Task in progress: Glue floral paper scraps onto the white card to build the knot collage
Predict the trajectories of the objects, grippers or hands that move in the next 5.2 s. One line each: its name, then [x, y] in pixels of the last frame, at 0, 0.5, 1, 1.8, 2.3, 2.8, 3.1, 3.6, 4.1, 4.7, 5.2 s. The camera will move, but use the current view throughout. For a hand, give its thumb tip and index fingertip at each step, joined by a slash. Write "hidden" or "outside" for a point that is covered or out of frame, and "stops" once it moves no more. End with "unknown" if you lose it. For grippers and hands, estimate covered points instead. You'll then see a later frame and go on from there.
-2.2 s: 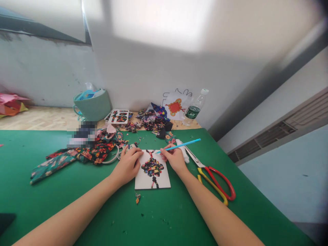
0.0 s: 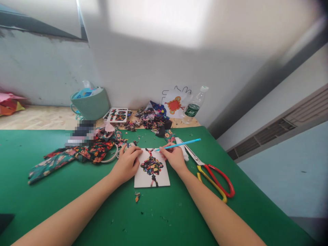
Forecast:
light blue pen: [178, 145] [179, 144] [180, 144] [184, 144] [187, 144] [187, 145] [187, 147] [188, 154] [189, 162] [185, 162] [184, 163]
right hand: [160, 147]/[164, 149] [160, 147]/[164, 149] [162, 147]/[165, 149] [166, 147]/[168, 150] [170, 147]/[171, 151] unknown

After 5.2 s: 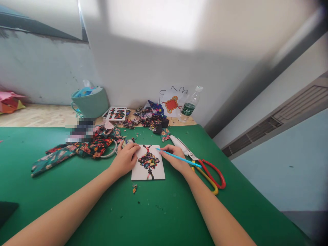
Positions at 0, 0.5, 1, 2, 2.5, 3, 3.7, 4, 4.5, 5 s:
light blue pen: [179, 158] [180, 159] [182, 160] [186, 163] [189, 159] [180, 158] [180, 158] [180, 158] [182, 157] [184, 156]
right hand: [161, 151]/[160, 152] [162, 153]/[162, 153] [163, 154]/[163, 155] [167, 156]/[168, 159] [167, 153]/[168, 154] [160, 155]/[161, 156] [159, 155]/[160, 156] [160, 154]/[161, 156] [161, 152]/[164, 154] [164, 151]/[166, 153]

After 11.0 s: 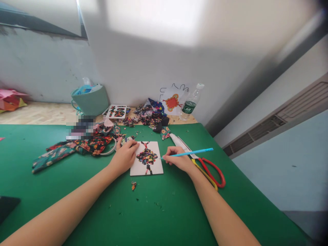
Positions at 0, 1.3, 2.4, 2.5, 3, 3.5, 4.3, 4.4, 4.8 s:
right hand: [163, 157]/[168, 158] [162, 156]/[164, 156] [167, 158]/[170, 160] [168, 158]/[170, 160] [162, 157]/[165, 157] [161, 160]/[163, 160] [166, 162]/[167, 163] [167, 162]/[168, 163] [168, 164]/[171, 166]

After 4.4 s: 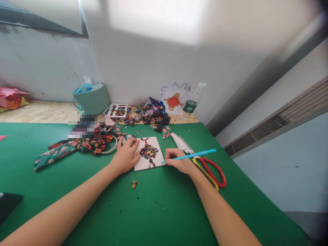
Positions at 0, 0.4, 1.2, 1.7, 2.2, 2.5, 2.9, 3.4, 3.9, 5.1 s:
light blue pen: [189, 156] [188, 152] [189, 151] [180, 151] [186, 150] [191, 148] [187, 146] [177, 153] [174, 154] [179, 151]
white card with floral knot collage: [149, 153] [149, 153] [149, 153] [152, 153] [156, 165] [161, 165] [166, 169] [163, 163] stops
left hand: [139, 152]/[141, 142] [139, 152]/[141, 142] [138, 151]/[142, 142] [139, 152]/[144, 144] [143, 161]/[150, 154] [148, 166]/[153, 158] [157, 174]/[157, 162] [156, 175]/[155, 161] stops
right hand: [168, 161]/[169, 162] [169, 163]/[172, 165] [166, 150]/[167, 150] [160, 157]/[159, 156] [165, 148]/[166, 149] [170, 143]/[172, 144] [169, 143]/[170, 144] [161, 151]/[162, 153] [158, 154]/[160, 155] [163, 149]/[164, 151]

